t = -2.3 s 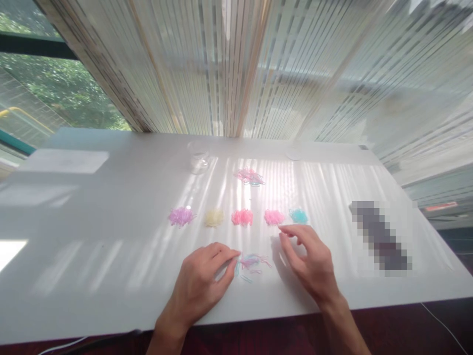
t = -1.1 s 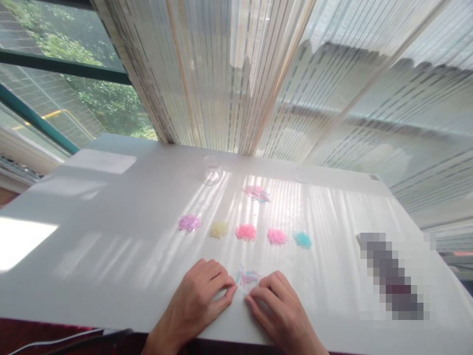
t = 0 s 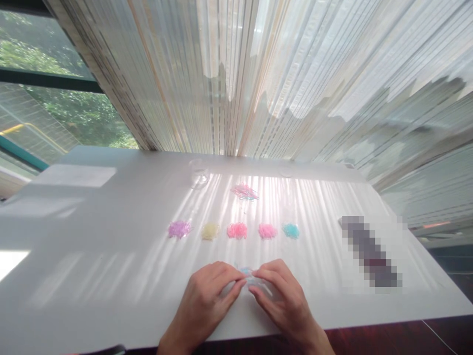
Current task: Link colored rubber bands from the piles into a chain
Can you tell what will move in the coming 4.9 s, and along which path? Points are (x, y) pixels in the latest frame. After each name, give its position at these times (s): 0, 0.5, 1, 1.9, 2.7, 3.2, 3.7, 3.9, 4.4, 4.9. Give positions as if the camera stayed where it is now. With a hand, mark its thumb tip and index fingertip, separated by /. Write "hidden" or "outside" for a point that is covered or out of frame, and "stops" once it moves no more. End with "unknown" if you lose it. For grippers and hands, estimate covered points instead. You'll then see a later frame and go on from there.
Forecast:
teal rubber band: hidden (251, 280) (269, 268) (296, 234) hidden hidden hidden hidden hidden hidden
left hand: (240, 279)/(247, 284) (242, 281)/(246, 287) (240, 282)/(243, 280) (238, 279)/(242, 282) (234, 276)/(241, 270) (240, 279)/(245, 274) (240, 282)/(244, 282) (239, 282)/(244, 283) (239, 281)/(243, 280) (239, 278)/(242, 278)
right hand: (256, 284)/(252, 277) (260, 281)/(253, 280) (277, 265)/(273, 268) (301, 236)/(300, 236) (295, 252)/(290, 248) (268, 279)/(266, 285) (255, 280)/(253, 282) (254, 281)/(251, 277) (254, 278)/(250, 278) (256, 275)/(251, 275)

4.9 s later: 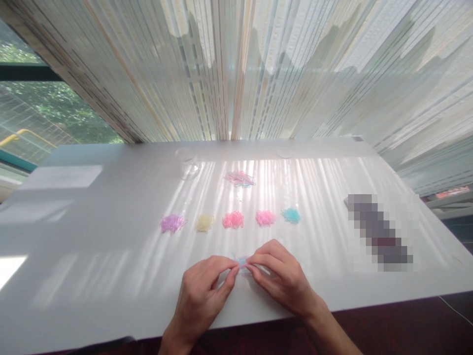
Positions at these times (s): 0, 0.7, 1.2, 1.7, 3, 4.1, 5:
coral pink rubber band: (239, 264) (228, 222) (230, 224) hidden hidden hidden hidden
left hand: (235, 269)/(238, 269) (223, 225)/(225, 225) (225, 227)/(226, 225) (227, 253)/(230, 250) (233, 265)/(237, 269) (227, 261)/(233, 258) (232, 266)/(238, 264)
right hand: (253, 264)/(247, 265) (259, 256)/(254, 257) (259, 257)/(253, 259) (264, 251)/(257, 250) (248, 266)/(242, 265) (252, 262)/(247, 265) (251, 262)/(246, 261)

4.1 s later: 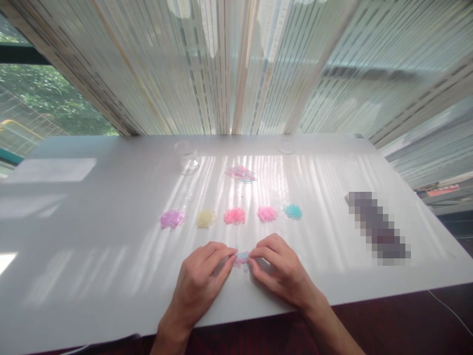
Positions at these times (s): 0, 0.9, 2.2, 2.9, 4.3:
left hand: (229, 257)/(236, 255) (235, 262)/(240, 260) stops

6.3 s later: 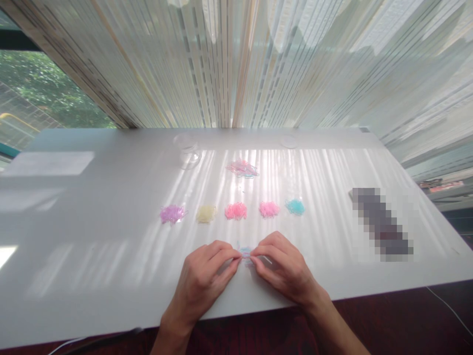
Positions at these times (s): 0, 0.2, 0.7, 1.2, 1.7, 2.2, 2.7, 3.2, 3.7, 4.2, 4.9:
teal rubber band: hidden hidden hidden hidden hidden hidden hidden (247, 250) (288, 225) (301, 209) hidden
left hand: (235, 257)/(240, 259) (235, 257)/(240, 259) (236, 257)/(240, 259) (236, 257)/(240, 259) (235, 257)/(240, 258) (232, 253)/(235, 252) (228, 251)/(231, 250) (234, 256)/(239, 256) stops
right hand: (256, 256)/(252, 257) (256, 256)/(252, 258) (255, 255)/(252, 258) (256, 255)/(252, 256) (256, 255)/(251, 255) (256, 254)/(251, 248) (256, 251)/(250, 246) (255, 253)/(251, 252) (293, 228)/(291, 228) (306, 210)/(306, 211) (256, 259)/(250, 255)

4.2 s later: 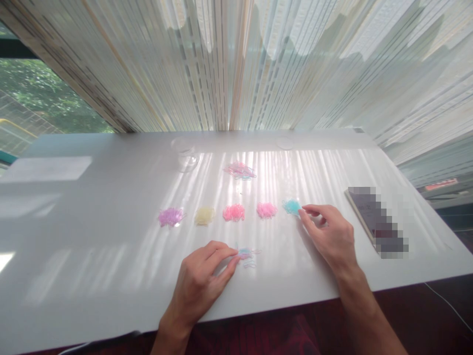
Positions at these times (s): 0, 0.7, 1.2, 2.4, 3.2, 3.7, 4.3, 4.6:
teal rubber band: hidden hidden hidden hidden hidden (247, 258) (290, 221) (298, 208)
right hand: (302, 210)/(302, 211) (254, 260)/(248, 256) (248, 260)/(243, 256) (249, 261)/(244, 260) (252, 258)/(247, 259) (252, 258)/(248, 259) (295, 225)/(292, 226) (302, 207)/(300, 210)

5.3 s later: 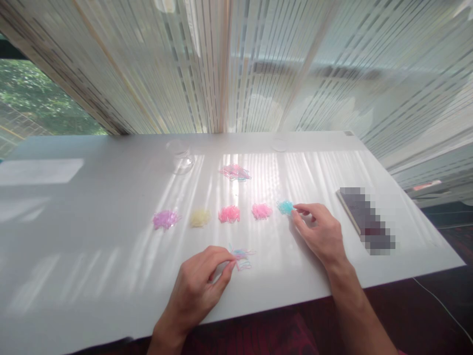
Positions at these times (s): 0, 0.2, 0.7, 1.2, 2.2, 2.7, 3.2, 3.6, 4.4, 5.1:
coral pink rubber band: hidden hidden hidden hidden hidden hidden hidden (237, 258) (226, 249) (227, 218)
left hand: (230, 263)/(236, 261) (230, 263)/(236, 262) (221, 258)/(232, 254) (227, 259)/(235, 257) (227, 266)/(236, 267) (229, 262)/(235, 263) (229, 261)/(234, 261) (229, 260)/(234, 261) (220, 248)/(224, 249) (220, 224)/(221, 222)
right hand: (295, 210)/(294, 210) (295, 212)/(294, 208) (296, 219)/(291, 213) (246, 271)/(246, 269) (250, 265)/(245, 263) (246, 262)/(240, 263) (249, 260)/(244, 260) (250, 260)/(244, 261) (253, 253)/(247, 249) (251, 251)/(246, 252)

